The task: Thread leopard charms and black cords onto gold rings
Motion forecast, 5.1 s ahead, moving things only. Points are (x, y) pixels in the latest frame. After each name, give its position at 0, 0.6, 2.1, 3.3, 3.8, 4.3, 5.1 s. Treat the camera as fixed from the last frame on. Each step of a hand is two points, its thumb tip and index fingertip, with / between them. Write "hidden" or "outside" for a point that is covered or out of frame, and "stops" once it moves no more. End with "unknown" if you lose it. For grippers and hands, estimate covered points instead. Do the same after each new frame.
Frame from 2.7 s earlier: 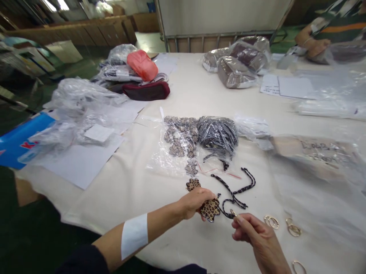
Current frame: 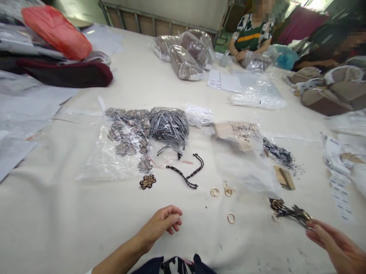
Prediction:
leopard charm: (299, 215) (297, 206) hidden hidden hidden hidden hidden
gold ring: (231, 218) (230, 219) (171, 236) (169, 235) (169, 230) (173, 211) (177, 190)
black cord: (183, 176) (183, 176) (183, 176) (183, 176) (183, 176) (183, 176) (180, 197)
left hand: (180, 216)/(182, 216) (183, 218)/(184, 217) (167, 238)/(170, 239) (169, 226)/(172, 232) (164, 234)/(171, 231) (164, 186)/(166, 177) (170, 198)/(175, 195)
right hand: (309, 221)/(307, 219) (230, 216)/(232, 221) (172, 225)/(176, 241) (171, 235)/(173, 243) unknown

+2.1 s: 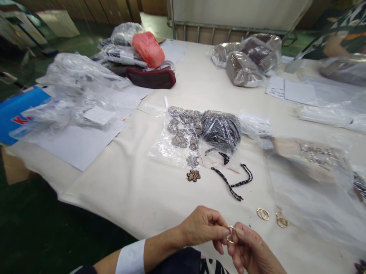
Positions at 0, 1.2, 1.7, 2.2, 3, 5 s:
gold ring: (231, 234) (223, 233) (222, 228) (224, 212) (239, 194) (215, 200)
black cord: (227, 183) (227, 183) (227, 183) (227, 183) (233, 201) (222, 192)
left hand: (232, 234)/(228, 237) (225, 224)/(225, 231) (219, 229)/(222, 229) (215, 185)/(215, 177) (233, 198)/(239, 197) (188, 182)/(191, 182)
right hand: (234, 224)/(235, 242) (226, 233)/(226, 242) unknown

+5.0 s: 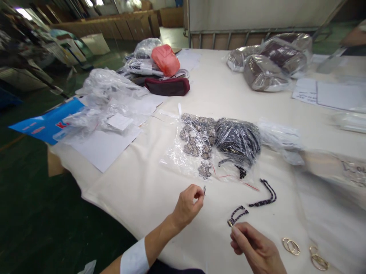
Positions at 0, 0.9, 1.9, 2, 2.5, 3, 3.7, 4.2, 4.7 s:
leopard charm: (204, 192) hidden hidden outside hidden hidden hidden hidden hidden
black cord: (238, 212) (232, 214) outside outside hidden hidden hidden hidden hidden
gold ring: (293, 247) (293, 247) (293, 247) (293, 247) (293, 247) (273, 247) (242, 241) (243, 244) (245, 270)
left hand: (199, 196)/(202, 197) (219, 222)/(222, 225) (234, 225)/(233, 228) (234, 226)/(232, 229) (232, 232)/(232, 235) (248, 239)/(249, 239) (241, 245)/(237, 245) (243, 248)/(237, 247) (244, 267)/(243, 269)
right hand: (233, 229)/(234, 241) (224, 229)/(226, 240) unknown

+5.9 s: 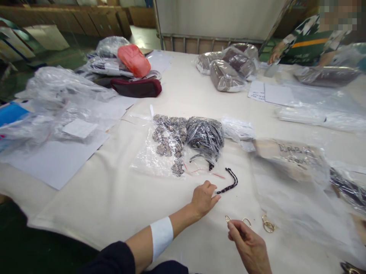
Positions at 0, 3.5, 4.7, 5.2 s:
gold ring: (228, 220) (188, 219) (182, 223) (261, 267)
black cord: (233, 185) (191, 220) (188, 216) (214, 242)
leopard charm: hidden (168, 219) (171, 227) (233, 248)
left hand: (217, 196)/(217, 191) (170, 216)/(173, 197) (181, 233)/(188, 209) (203, 240)/(209, 219)
right hand: (228, 224)/(228, 228) (191, 220)/(193, 231) (186, 236)/(182, 242) outside

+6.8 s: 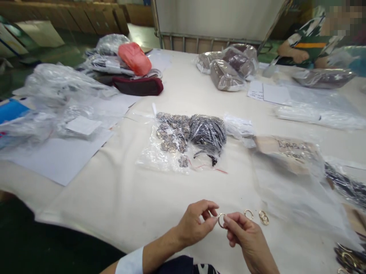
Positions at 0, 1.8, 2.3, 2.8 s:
gold ring: (222, 221) (211, 210) hidden hidden
left hand: (217, 222)/(221, 212) (205, 205)/(208, 208) (186, 185)/(189, 189) (197, 158)/(198, 156)
right hand: (224, 216)/(224, 223) (210, 212)/(206, 216) unknown

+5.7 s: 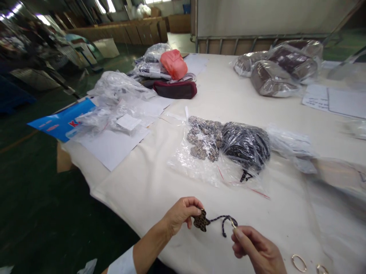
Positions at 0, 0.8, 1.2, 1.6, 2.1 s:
gold ring: (233, 225) (223, 232) stops
leopard charm: (201, 221) (215, 245) (210, 230) hidden hidden
left hand: (201, 212)/(202, 210) (223, 242)/(225, 244) (219, 231)/(221, 234) (222, 231)/(222, 232) (220, 233)/(215, 235)
right hand: (232, 229)/(231, 240) (226, 239)/(223, 245) (226, 238)/(220, 240) (226, 235)/(223, 234) (224, 239)/(223, 247)

